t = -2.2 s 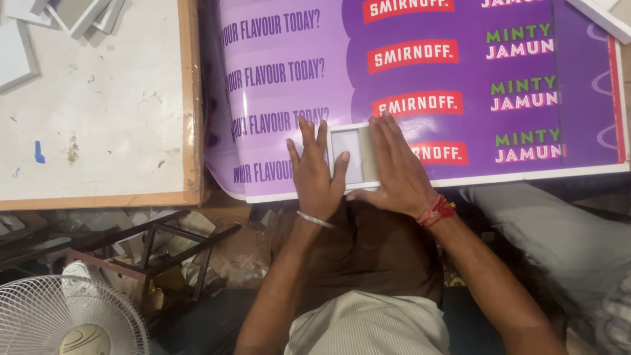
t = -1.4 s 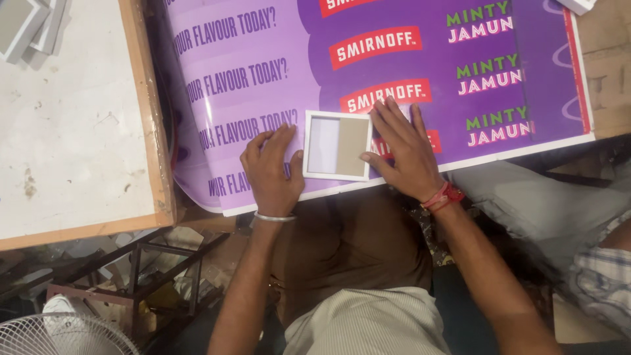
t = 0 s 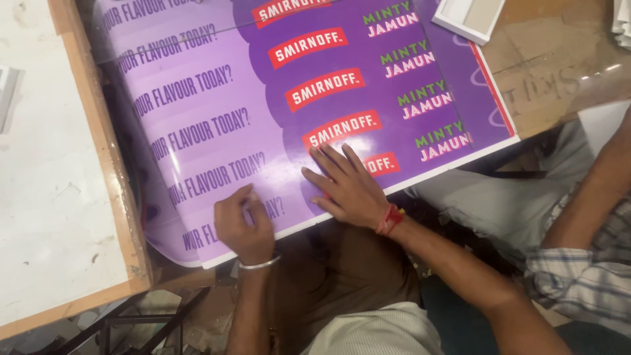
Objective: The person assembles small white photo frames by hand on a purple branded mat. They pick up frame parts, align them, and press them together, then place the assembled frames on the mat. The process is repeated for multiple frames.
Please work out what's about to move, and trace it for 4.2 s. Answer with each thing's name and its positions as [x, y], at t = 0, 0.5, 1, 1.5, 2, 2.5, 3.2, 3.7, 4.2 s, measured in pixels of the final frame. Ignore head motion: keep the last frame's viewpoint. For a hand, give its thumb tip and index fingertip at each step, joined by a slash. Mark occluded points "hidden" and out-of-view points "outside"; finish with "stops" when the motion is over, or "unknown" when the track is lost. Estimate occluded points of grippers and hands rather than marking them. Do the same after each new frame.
small white cardboard frame: hidden hidden hidden [386, 113] [386, 113] [386, 113] [321, 236] [318, 232] [316, 211]
left hand: [251, 195]/[248, 187] [320, 229]/[307, 198] [328, 237]/[311, 212] [330, 234]/[317, 216] [333, 238]/[318, 220] [336, 226]/[318, 212] [313, 181]/[295, 140] [328, 192]/[275, 161] [329, 183]/[311, 145]
right hand: [313, 201]/[306, 170] [317, 236]/[307, 216] [323, 245]/[311, 219] [325, 244]/[314, 224] [322, 250]/[313, 227] [316, 113]/[387, 39] [340, 214]/[307, 133] [331, 214]/[318, 134] [341, 198]/[324, 136]

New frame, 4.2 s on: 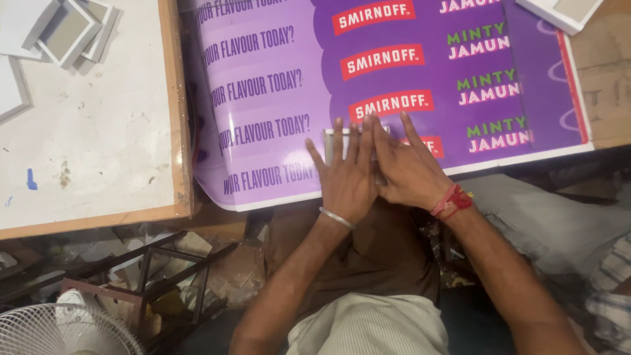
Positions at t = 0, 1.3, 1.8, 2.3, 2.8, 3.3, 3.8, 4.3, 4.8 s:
small white cardboard frame: [357, 160] [357, 160] [349, 158] [351, 153] [353, 159] [354, 156] [349, 142] [344, 156] [323, 154]
left hand: [372, 164]/[363, 123] [357, 169]/[354, 106] [367, 169]/[344, 130] [329, 160]/[304, 129] [314, 148]/[315, 118] [348, 173]/[307, 132] [337, 195]/[304, 172] [329, 146]/[310, 103] [346, 172]/[329, 137]
right hand: [380, 181]/[377, 118] [364, 187]/[356, 116] [370, 185]/[359, 136] [349, 192]/[365, 125] [385, 192]/[353, 126] [382, 201]/[355, 130] [352, 195]/[373, 128] [352, 210]/[380, 158] [342, 191]/[343, 125]

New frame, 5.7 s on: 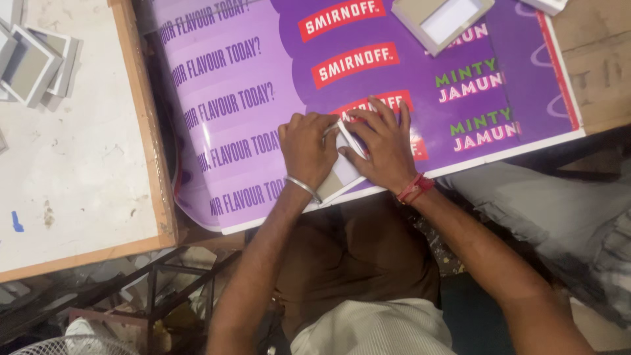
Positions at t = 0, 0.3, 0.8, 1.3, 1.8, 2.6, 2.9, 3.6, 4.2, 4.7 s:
small white-edged grey cardboard frame: [443, 14] [443, 14] [443, 14] [443, 14] [443, 14] [443, 14] [443, 14] [388, 108] [338, 176] [340, 178]
left hand: [334, 130]/[336, 121] [337, 148]/[346, 121] [349, 170]/[353, 127] [353, 178]/[303, 134] [338, 184]/[288, 134] [367, 163]/[357, 105] [363, 161]/[355, 112] [337, 144]/[324, 108] [330, 151]/[311, 114] [346, 140]/[358, 102]
right hand: [342, 153]/[348, 128] [344, 153]/[347, 129] [344, 152]/[351, 113] [350, 151]/[347, 125] [347, 153]/[349, 131] [375, 122]/[376, 115] [363, 137]/[364, 123] [386, 139]/[398, 137] [349, 209]/[346, 181] [365, 196]/[352, 120]

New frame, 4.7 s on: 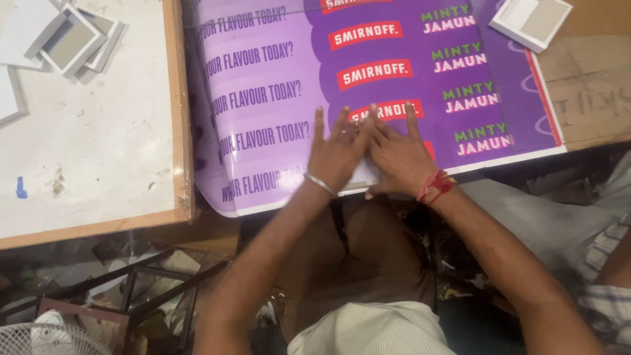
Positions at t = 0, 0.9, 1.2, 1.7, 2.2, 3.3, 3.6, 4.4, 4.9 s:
small white-edged grey cardboard frame: [363, 163] [364, 158] [357, 162] [356, 160] [336, 162] [343, 167] [351, 167] [354, 158] [361, 170]
left hand: [356, 145]/[372, 109] [356, 169]/[342, 142] [361, 177]/[339, 139] [345, 176]/[318, 144] [314, 146]/[289, 121] [349, 169]/[332, 125] [349, 187]/[342, 140] [314, 161]/[298, 140] [349, 83]/[341, 67]
right hand: [370, 198]/[364, 127] [367, 203]/[364, 133] [369, 204]/[362, 139] [362, 200]/[363, 147] [361, 221]/[352, 182] [356, 189]/[344, 143] [348, 191]/[341, 148] [346, 182]/[364, 129] [379, 186]/[385, 136]

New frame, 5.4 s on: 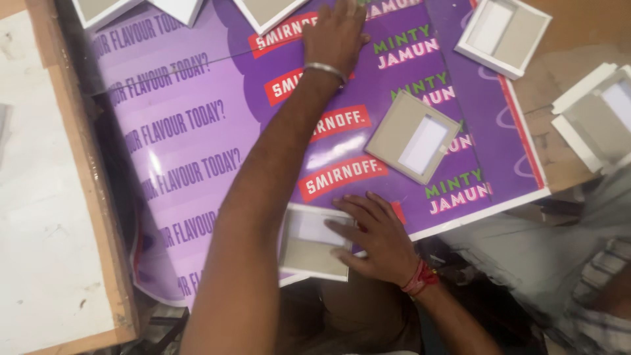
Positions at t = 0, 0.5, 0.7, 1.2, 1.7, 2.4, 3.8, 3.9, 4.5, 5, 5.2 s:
small white-edged grey cardboard frame: [315, 243] [410, 146] [425, 147] stops
small white cardboard frame: [268, 10] [268, 10] [268, 10] [285, 181] [297, 210] [305, 234] [306, 241] [311, 247] [322, 259] [309, 241] [313, 249]
small flat metal tool: [252, 91] [171, 149] [186, 149] [186, 129] [252, 219] [287, 205] [252, 236] [279, 271] [251, 295] [324, 292] [232, 237]
left hand: [367, 40]/[363, 7] [186, 158]/[164, 149] [202, 153]/[177, 142] [196, 136]/[187, 122] [255, 215]/[265, 194] [279, 202]/[286, 195] [261, 238]/[261, 227] [269, 278]/[281, 261] [257, 293]/[249, 276] [308, 284]/[319, 269] [239, 226]/[238, 211]
right hand: [336, 255]/[330, 224] [358, 140]/[360, 124] [243, 55]/outside [282, 223]/[309, 160] [293, 249]/[329, 185] [337, 262]/[323, 185] [325, 228]/[329, 223] [325, 222]/[323, 215] [335, 293]/[341, 277] [325, 254]/[326, 246] [320, 254]/[324, 248]

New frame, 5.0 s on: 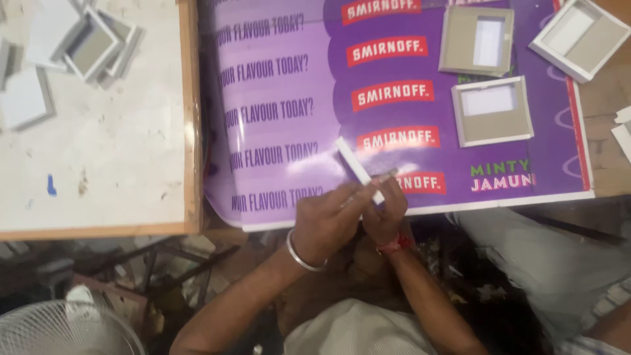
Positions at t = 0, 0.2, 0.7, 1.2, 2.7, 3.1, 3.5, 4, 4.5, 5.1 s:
small white cardboard frame: [359, 170] [360, 178] [360, 190] [364, 181] [346, 178] [350, 182] [323, 168] [322, 172] [310, 172] [308, 180]
small flat metal tool: [380, 180] [315, 112] [332, 145] [349, 140] [420, 246] [327, 151] [300, 197] [312, 176] [334, 198] [345, 174]
left hand: [357, 191]/[373, 173] [313, 121]/[319, 103] [323, 168]/[315, 153] [340, 157]/[342, 143] [409, 244]/[408, 245] [323, 164]/[320, 153] [287, 204]/[285, 198] [296, 178]/[301, 180] [328, 198]/[324, 198] [330, 186]/[337, 179]
right hand: [367, 192]/[371, 183] [362, 190]/[368, 185] [361, 203]/[363, 196] [358, 180]/[359, 168] [353, 187]/[359, 173] [360, 194]/[367, 181] [333, 174]/[369, 125] [331, 203]/[333, 157] [324, 213]/[351, 146] [317, 215]/[358, 175]

